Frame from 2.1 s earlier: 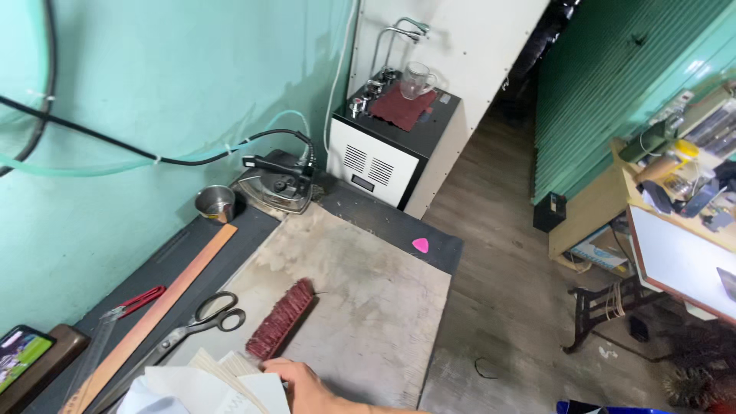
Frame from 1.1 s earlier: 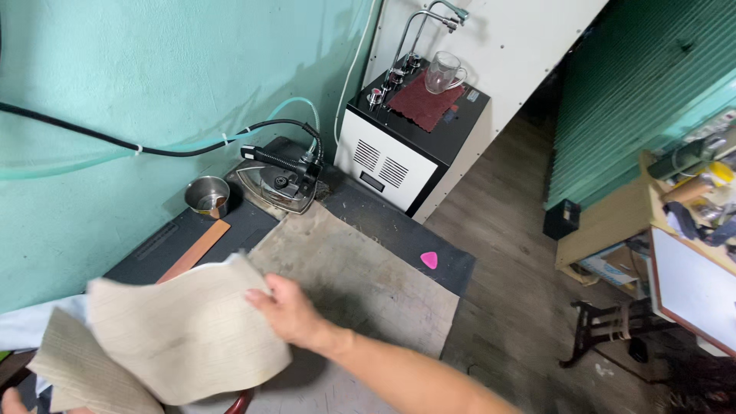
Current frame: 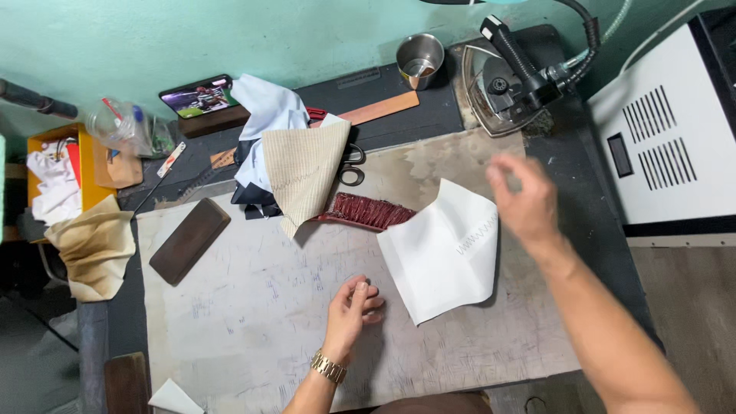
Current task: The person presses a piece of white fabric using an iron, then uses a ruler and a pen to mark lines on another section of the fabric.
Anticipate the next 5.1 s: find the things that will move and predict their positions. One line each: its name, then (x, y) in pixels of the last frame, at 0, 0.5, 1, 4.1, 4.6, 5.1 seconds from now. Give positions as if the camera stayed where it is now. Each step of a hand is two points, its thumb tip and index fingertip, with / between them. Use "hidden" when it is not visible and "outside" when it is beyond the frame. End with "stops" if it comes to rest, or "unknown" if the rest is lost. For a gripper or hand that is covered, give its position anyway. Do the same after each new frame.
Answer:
white and beige fabric piece with zigzag stitching: (443, 253) (445, 272) (346, 319) (320, 325) stops
steam iron with black handle: (506, 83) (506, 83) (496, 219) (462, 343) (361, 359) (358, 328)
left hand: (372, 282)/(375, 275) (387, 293)/(389, 285) (291, 329)/(277, 341) unknown
right hand: (492, 171)/(497, 156) (509, 92)/(515, 44) (495, 164)/(508, 184) (439, 313)/(456, 313) (330, 364)/(356, 356) (330, 315)/(365, 310)

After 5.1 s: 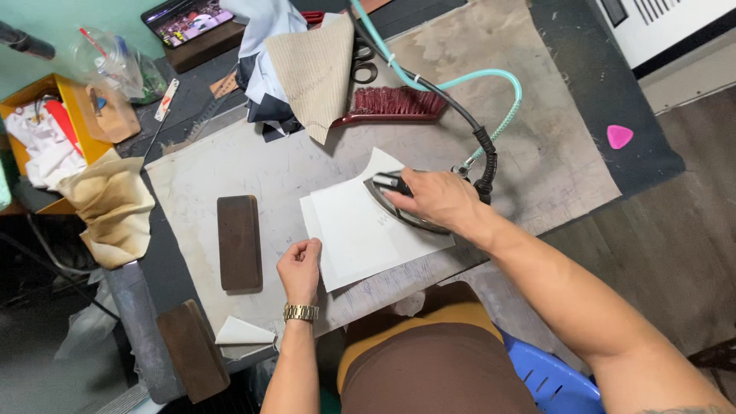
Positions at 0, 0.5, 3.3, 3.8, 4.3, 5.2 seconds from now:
steam iron with black handle: (416, 198) (384, 228) (382, 211) (446, 250) (384, 208) (387, 198)
dark brown wooden pressing block: (239, 243) (239, 243) (239, 243) (239, 243) (239, 243) (235, 225)
left hand: (318, 242)/(316, 243) (319, 242)/(319, 245) (317, 248)/(313, 258) unknown
right hand: (387, 190)/(416, 185) (346, 242)/(372, 226) (340, 218)/(364, 206) (414, 272)/(431, 259) (343, 213)/(368, 203) (344, 201)/(369, 198)

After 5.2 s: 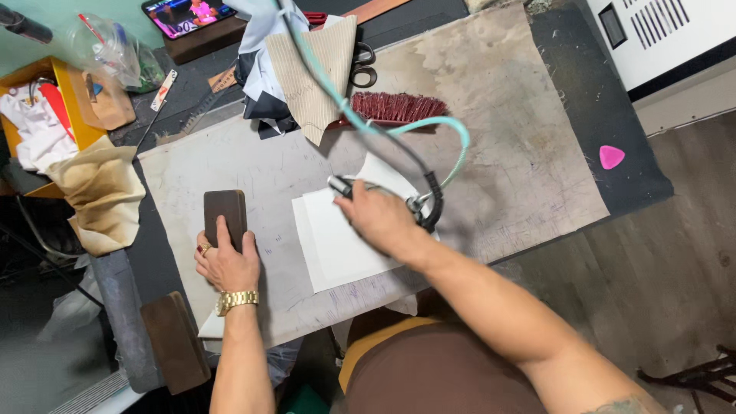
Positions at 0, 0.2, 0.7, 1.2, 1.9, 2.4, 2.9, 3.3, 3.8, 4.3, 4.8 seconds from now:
white and beige fabric piece with zigzag stitching: (354, 230) (354, 230) (354, 230) (354, 230) (292, 234) (214, 228) stops
white and beige fabric piece with zigzag stitching: (313, 71) (313, 71) (313, 71) (313, 71) (313, 71) (313, 71) (346, 150) (364, 199) (365, 225) (409, 231) (396, 220)
steam iron with black handle: (379, 209) (429, 202) (515, 174) (515, 137) (522, 126) (513, 133) stops
dark brown wooden pressing block: (225, 228) (315, 234) (303, 200) (210, 217) (210, 217) hidden hidden hidden hidden hidden hidden
left hand: (255, 236)/(226, 219) (315, 250)/(298, 227) (323, 216)/(311, 197) unknown
right hand: (337, 210)/(361, 209) (396, 180)/(422, 180) (502, 133)/(521, 149) (501, 96)/(517, 111) (509, 81)/(528, 96) (505, 89)/(528, 96) (392, 178)/(388, 178) (463, 245)/(456, 235) (458, 288)/(479, 256) (489, 223)/(477, 214) (601, 271)/(589, 265)

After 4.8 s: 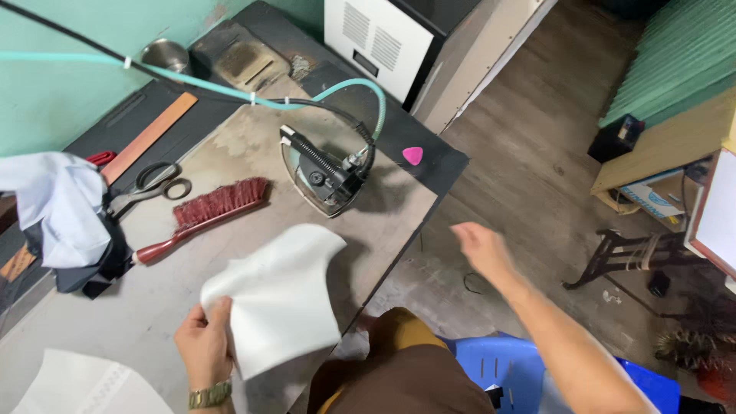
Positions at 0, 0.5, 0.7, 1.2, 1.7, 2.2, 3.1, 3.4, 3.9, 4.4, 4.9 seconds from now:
white and beige fabric piece with zigzag stitching: (276, 297) (266, 286) (270, 306) (195, 302) (286, 272) (251, 300) stops
steam iron with black handle: (324, 173) (324, 173) (324, 173) (324, 173) (324, 173) (324, 173) (307, 253) (252, 364) (257, 275) (261, 302) (305, 243)
left hand: (246, 305)/(245, 302) (209, 338)/(211, 337) (216, 345)/(218, 337) (195, 357)/(163, 360) (258, 322)/(256, 325) (224, 355)/(230, 382) (195, 404)/(204, 404) outside outside/(202, 412) (212, 366)/(190, 363) (206, 368)/(183, 371)
right hand: (451, 242)/(444, 241) (391, 208)/(389, 205) (287, 229)/(279, 225) (216, 266)/(207, 268) (352, 272)/(363, 285) (374, 210)/(375, 193) (275, 257)/(294, 251) (226, 403)/(241, 368) (215, 274)/(255, 252) (218, 325)/(248, 295) (270, 254)/(289, 247)

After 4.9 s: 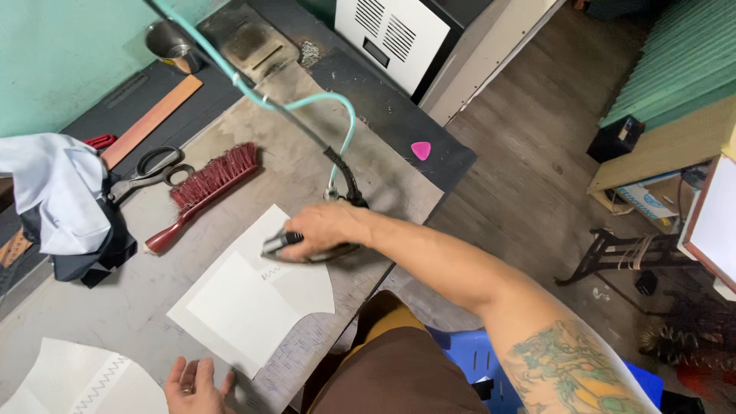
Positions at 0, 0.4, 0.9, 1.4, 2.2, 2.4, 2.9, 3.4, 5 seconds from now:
white and beige fabric piece with zigzag stitching: (253, 290) (253, 290) (258, 288) (252, 292) (252, 292) (252, 292) (260, 288) (230, 293) (230, 293)
steam iron with black handle: (313, 236) (271, 308) (313, 248) (260, 291) (295, 319) (275, 307) (320, 207) (345, 145) (345, 145)
dark red hand brush: (209, 189) (209, 189) (209, 189) (209, 189) (209, 189) (209, 189) (209, 189) (204, 197) (232, 145)
left hand: (208, 357)/(185, 358) (197, 361)/(181, 367) (220, 353)/(222, 364) (219, 345)/(229, 356) (205, 346)/(226, 355) (205, 346)/(225, 353) (218, 323)/(228, 341) (233, 320)/(207, 364) outside
right hand: (277, 246)/(296, 238) (236, 338)/(257, 307) (274, 257)/(296, 239) (223, 321)/(233, 290) (264, 358)/(266, 326) (233, 338)/(244, 303) (279, 197)/(300, 180) (240, 182)/(232, 160) outside

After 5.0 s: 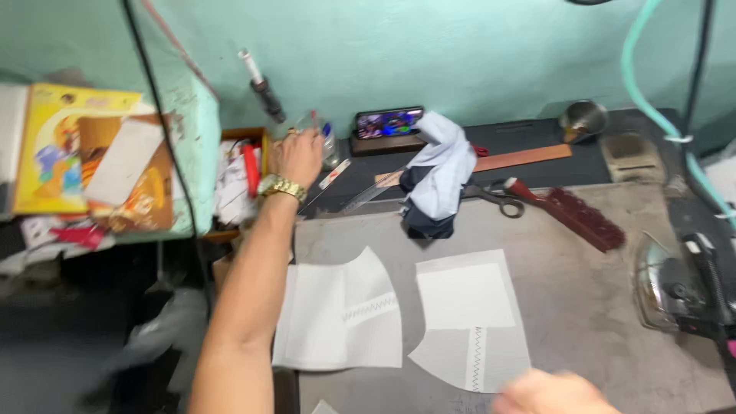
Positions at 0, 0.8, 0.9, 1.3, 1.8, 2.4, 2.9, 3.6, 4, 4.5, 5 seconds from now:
long wooden ruler: (483, 163) (483, 163) (483, 163) (483, 163) (483, 163) (483, 160) (609, 261) (515, 341) (409, 318) (515, 358) (527, 337)
blue and clear pen: hidden hidden (416, 266) (493, 321) (605, 402) outside outside (605, 395) (526, 382) (580, 395) (585, 386)
bundle of light blue and dark fabric pieces: (437, 175) (437, 175) (437, 175) (437, 175) (437, 175) (497, 193) (584, 220) (580, 271) stops
right hand: (498, 382)/(505, 338) (455, 301)/(464, 293) (452, 312)/(465, 279) (507, 362)/(507, 383) (617, 380)/(593, 370) (686, 411)/(672, 400) outside (586, 407)/(601, 392) (513, 379)/(510, 377) (567, 409)/(562, 399) outside/(572, 380)

